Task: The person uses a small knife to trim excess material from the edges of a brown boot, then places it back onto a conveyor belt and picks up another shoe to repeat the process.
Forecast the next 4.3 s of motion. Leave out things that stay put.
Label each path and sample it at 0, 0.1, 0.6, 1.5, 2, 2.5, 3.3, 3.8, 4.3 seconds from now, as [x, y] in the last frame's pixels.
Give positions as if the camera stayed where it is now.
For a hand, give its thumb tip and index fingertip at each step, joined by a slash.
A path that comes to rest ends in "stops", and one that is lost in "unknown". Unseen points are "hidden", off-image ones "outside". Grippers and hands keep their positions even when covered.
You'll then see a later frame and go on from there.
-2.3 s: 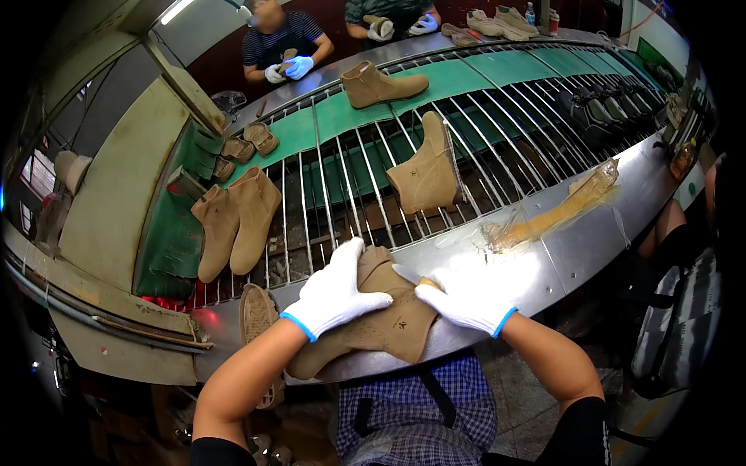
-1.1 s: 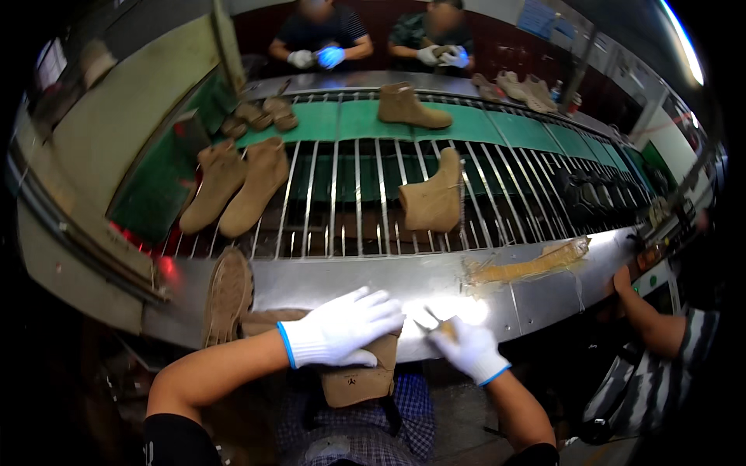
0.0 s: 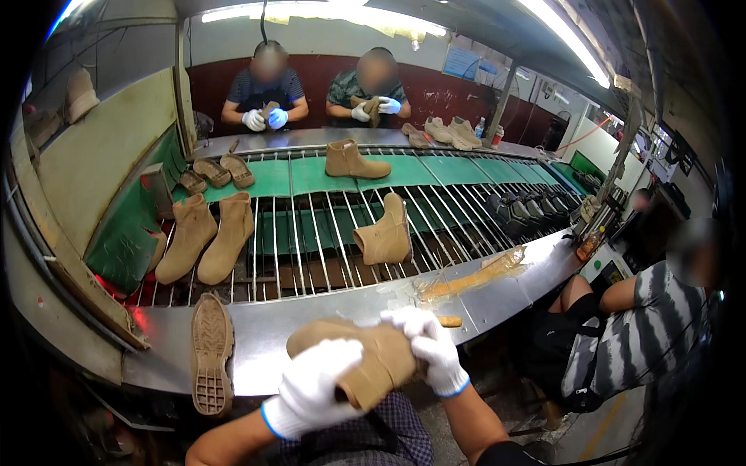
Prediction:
brown ankle boot with sole: [361, 355] [368, 379] [436, 280] [440, 232] [440, 232] [440, 232] [440, 232] hidden hidden
brown suede boot upper: [386, 236] [386, 236] [386, 236] [374, 235] [371, 227] [350, 406] [392, 401] [423, 424] [412, 437]
brown rubber sole: [211, 353] [211, 353] [211, 353] [211, 353] [211, 353] [211, 353] [223, 369] [372, 409] [373, 395]
left hand: [369, 395]/[361, 354] [371, 417]/[379, 391] [312, 385]/[304, 361] [285, 381]/[276, 366] [292, 384]/[277, 363] [335, 363]/[325, 338] [219, 315]/[222, 315] [364, 382]/[369, 354] [396, 427]/[388, 370]
right hand: [414, 345]/[405, 334] [419, 365]/[405, 357] [480, 288]/[452, 280] [376, 212]/[401, 209] [385, 202]/[378, 205] [362, 374]/[350, 378] [412, 375]/[373, 388] [448, 399]/[395, 414] [408, 427]/[386, 432]

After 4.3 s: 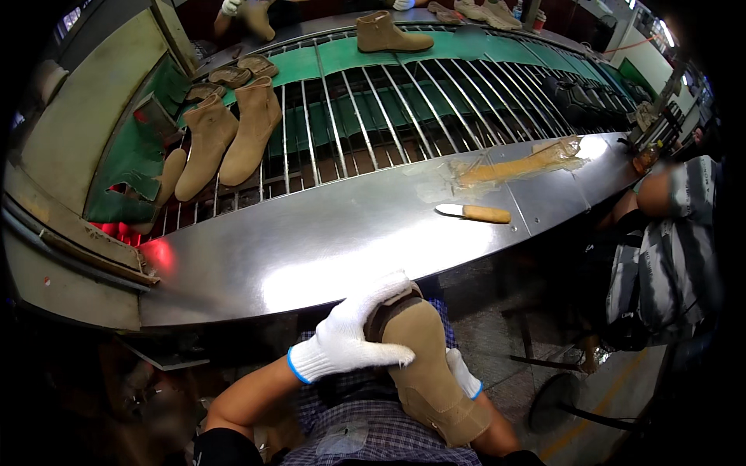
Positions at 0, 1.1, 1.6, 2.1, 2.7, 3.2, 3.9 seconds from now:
brown suede boot upper: [429, 373] [410, 372] [327, 403] [273, 427] [316, 422] [312, 427] [275, 432]
brown rubber sole: [385, 315] [360, 322] [326, 370] [335, 311] [355, 318] [358, 316] [360, 325]
left hand: [407, 363]/[402, 281] [387, 362]/[389, 293] [351, 310]/[363, 257] [335, 314]/[315, 295] [360, 324]/[371, 277] [356, 337]/[367, 283] [347, 369]/[336, 311]
right hand: [433, 349]/[408, 354] [431, 349]/[399, 348] [390, 283]/[373, 259] [366, 350]/[354, 279] [393, 322]/[376, 268] [398, 329]/[382, 274] [393, 350]/[370, 274]

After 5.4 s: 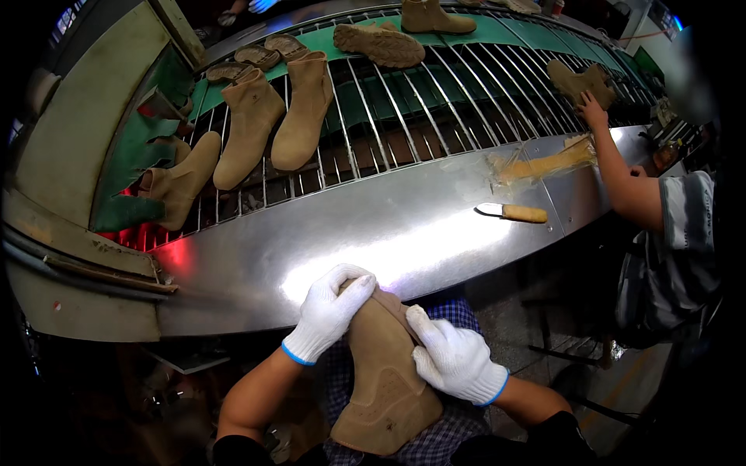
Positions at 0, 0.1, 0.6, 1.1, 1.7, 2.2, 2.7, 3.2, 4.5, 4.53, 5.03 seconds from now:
small wooden-handled knife: [513, 212] [513, 212] [513, 212] [513, 212] [513, 212] [513, 212] [513, 212] [513, 212] [361, 217] [369, 230] [365, 257]
brown suede boot upper: [385, 375] [385, 376] [390, 381] [380, 400] [312, 300] [378, 279] [445, 255] [270, 242] [339, 293] [341, 300] [356, 290]
brown rubber sole: [400, 317] [401, 318] [443, 373] [413, 343] [350, 275] [426, 244] [491, 231] [316, 191] [320, 239] [326, 245] [345, 222]
left hand: [370, 281]/[372, 280] [370, 281]/[373, 280] [328, 257]/[358, 252] [277, 290]/[318, 256] [317, 350]/[268, 266] [409, 343]/[327, 250] [462, 325]/[381, 245] [291, 227]/[226, 196] [339, 317]/[283, 283] [338, 320]/[283, 286] [356, 293]/[319, 233]
right hand: [418, 349]/[415, 304] [415, 354]/[415, 306] [372, 344]/[370, 277] [353, 368]/[318, 279] [494, 310]/[388, 147] [468, 281]/[417, 177] [505, 270]/[465, 200] [450, 170]/[447, 132] [380, 271]/[381, 249] [395, 253]/[389, 228] [382, 262]/[407, 246]

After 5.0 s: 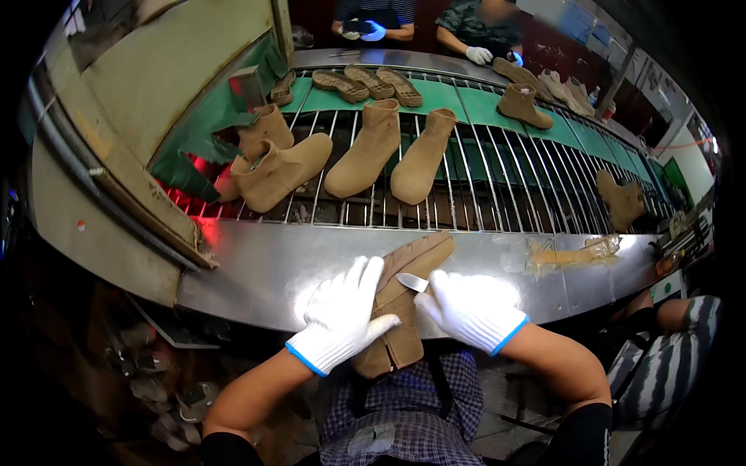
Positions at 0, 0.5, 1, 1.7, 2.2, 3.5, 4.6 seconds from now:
small wooden-handled knife: [422, 287] [447, 262] [455, 263] [482, 267] [479, 276] [450, 291] [455, 271]
brown suede boot upper: [394, 315] [389, 313] [380, 310] [372, 314] [404, 303] [414, 307] [393, 303]
brown rubber sole: [402, 256] [403, 253] [393, 255] [407, 246] [389, 261] [426, 253] [427, 249]
left hand: [391, 318]/[378, 259] [391, 311]/[380, 257] [390, 304]/[384, 255] [420, 277]/[400, 234] [342, 312]/[318, 261] [407, 296]/[409, 256] [430, 281]/[429, 227]
right hand: [424, 297]/[445, 289] [437, 278]/[453, 273] [427, 278]/[443, 269] [458, 276]/[472, 264] [469, 288]/[471, 278] [451, 313]/[446, 281] [434, 284]/[447, 280]

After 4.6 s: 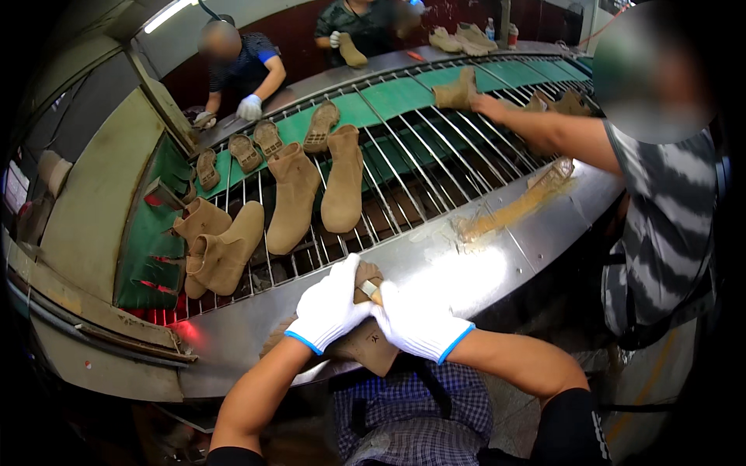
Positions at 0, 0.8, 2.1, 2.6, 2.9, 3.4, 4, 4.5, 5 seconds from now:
small wooden-handled knife: [375, 295] [397, 301] [476, 266] stops
brown suede boot upper: [361, 332] [367, 330] [349, 355] [403, 299] [485, 143] stops
brown rubber sole: [366, 274] [362, 273] [359, 328] [443, 278] [526, 116] [509, 134] stops
brown rubber sole: [244, 151] [244, 151] [244, 151] [244, 151] [244, 151] [256, 151] [247, 141] [218, 362] [220, 366]
brown rubber sole: [321, 126] [321, 126] [321, 126] [321, 126] [321, 126] [332, 120] [286, 97] [272, 336] [275, 337]
brown suede boot upper: [343, 181] [343, 181] [343, 181] [343, 181] [343, 181] [343, 181] [343, 181] [343, 181] [388, 169]
left hand: [374, 305]/[353, 256] [374, 313]/[376, 276] [346, 372]/[294, 341] [303, 318]/[291, 293] [245, 210]/[225, 185] [271, 180]/[259, 175] [266, 156]/[258, 151] [266, 413]/[248, 407] [348, 375]/[326, 360]
right hand: [372, 309]/[386, 299] [397, 312]/[412, 305] [348, 375]/[342, 327] [422, 280]/[412, 277] [495, 118]/[512, 101] [341, 146]/[341, 141] [309, 125]/[314, 108] [342, 304]/[333, 284] [383, 149]/[393, 143]

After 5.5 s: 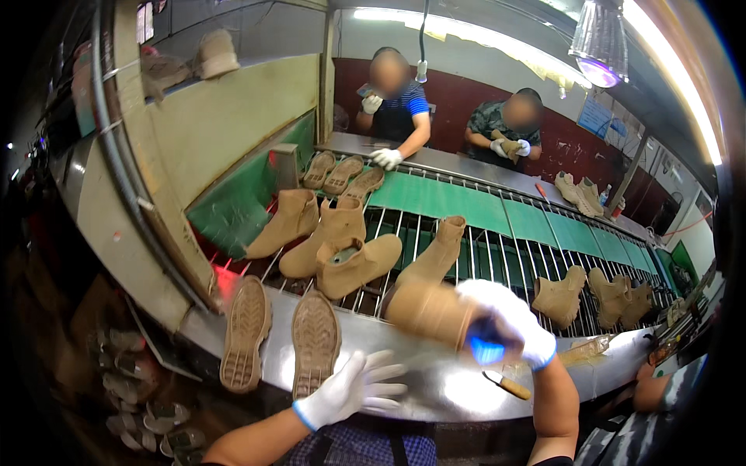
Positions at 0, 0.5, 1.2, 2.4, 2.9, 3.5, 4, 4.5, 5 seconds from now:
brown rubber sole: [315, 344] [315, 344] [390, 434] [420, 437] [417, 444] [398, 419] [414, 432] [426, 433] [420, 436]
brown suede boot upper: [449, 317] [447, 444] outside outside outside outside outside stops
left hand: [360, 350]/[393, 359] [396, 387]/[389, 352] [399, 390]/[409, 375] outside/[429, 431] outside/[421, 437] [402, 449]/[422, 391] [397, 437]/[403, 424] [426, 433]/[435, 416] [416, 438]/[426, 417]
right hand: [469, 340]/[468, 294] [459, 449]/[431, 432] [463, 456]/[408, 453] outside/[403, 464] outside/[395, 464] [428, 451]/[424, 432] [420, 458]/[428, 404] [432, 454]/[442, 411] [438, 465]/[449, 419]

